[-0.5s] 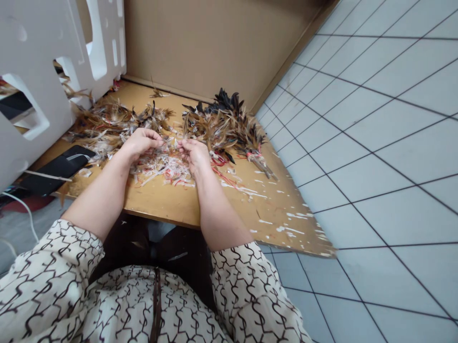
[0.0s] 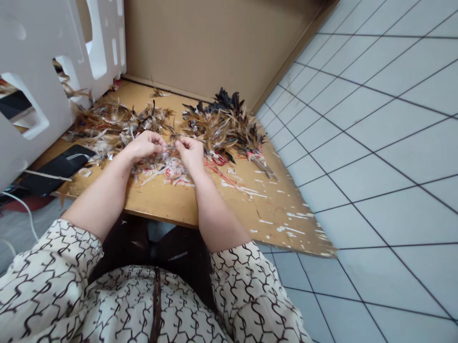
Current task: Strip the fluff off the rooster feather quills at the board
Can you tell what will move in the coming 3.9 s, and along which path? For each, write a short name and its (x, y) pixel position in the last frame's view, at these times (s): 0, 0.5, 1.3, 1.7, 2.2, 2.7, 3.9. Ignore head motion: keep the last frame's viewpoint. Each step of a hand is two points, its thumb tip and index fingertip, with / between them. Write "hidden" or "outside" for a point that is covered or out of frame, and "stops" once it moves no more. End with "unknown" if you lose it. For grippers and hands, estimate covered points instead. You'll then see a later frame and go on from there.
small bunch of brown rooster feathers: (173, 137) (165, 144) (176, 137) (167, 141) (179, 138) (178, 138) (175, 139)
left hand: (168, 152)/(165, 149) (164, 149)/(163, 146) (170, 152)/(167, 148) (173, 152)/(171, 149) (165, 142)/(164, 139) (164, 151)/(167, 149) (166, 144)/(169, 144)

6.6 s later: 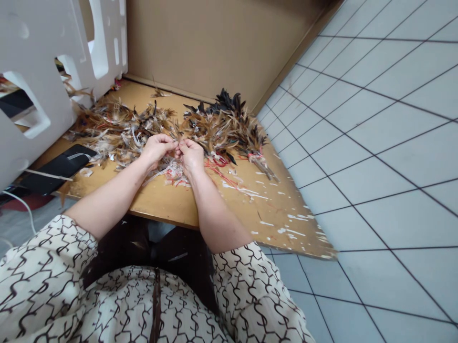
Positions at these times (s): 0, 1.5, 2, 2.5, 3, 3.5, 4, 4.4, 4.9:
small bunch of brown rooster feathers: (177, 136) (184, 135) (180, 135) (177, 135) (189, 136) (187, 136) (181, 136) (176, 138) (176, 139)
left hand: (182, 144)/(174, 145) (175, 140)/(171, 141) (179, 143)/(175, 143) (179, 144)/(175, 145) (166, 133)/(159, 136) (158, 148)/(156, 146) (164, 130)/(157, 131) (179, 138)/(169, 137) (178, 140)/(171, 139)
right hand: (176, 140)/(177, 146) (183, 138)/(184, 144) (177, 136)/(179, 141) (175, 136)/(175, 142) (186, 137)/(186, 141) (187, 138)/(186, 141) (181, 137)/(180, 142) (175, 141)/(174, 147) (173, 141)/(173, 145)

